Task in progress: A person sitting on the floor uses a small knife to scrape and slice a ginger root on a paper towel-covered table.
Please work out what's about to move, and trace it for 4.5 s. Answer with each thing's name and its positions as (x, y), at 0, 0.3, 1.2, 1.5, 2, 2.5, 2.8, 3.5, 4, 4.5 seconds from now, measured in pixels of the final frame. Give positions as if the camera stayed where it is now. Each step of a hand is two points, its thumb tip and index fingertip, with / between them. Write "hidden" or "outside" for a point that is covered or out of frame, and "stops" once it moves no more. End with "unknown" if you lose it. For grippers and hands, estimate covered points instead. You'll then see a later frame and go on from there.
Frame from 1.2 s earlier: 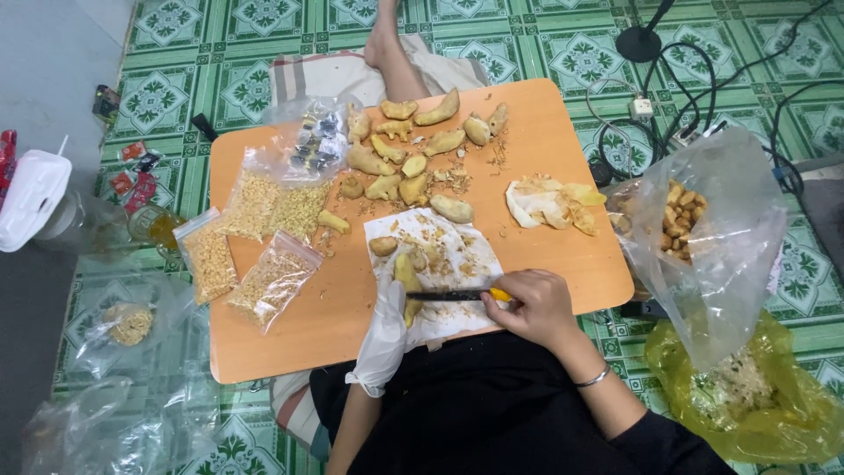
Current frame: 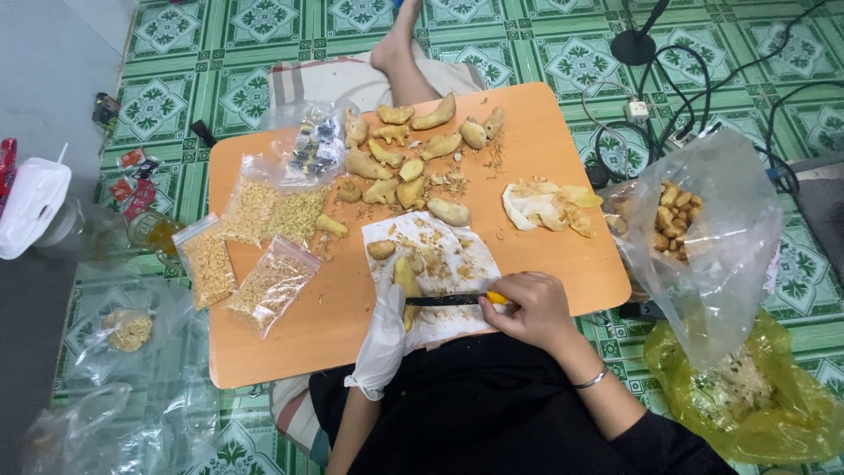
left hand: (394, 293)/(388, 257) (400, 290)/(403, 259) (381, 293)/(377, 259) (398, 291)/(402, 261) (385, 291)/(383, 259) (380, 291)/(380, 260) (381, 302)/(373, 262) (401, 294)/(403, 262) (387, 290)/(391, 255) (420, 313)/(411, 275)

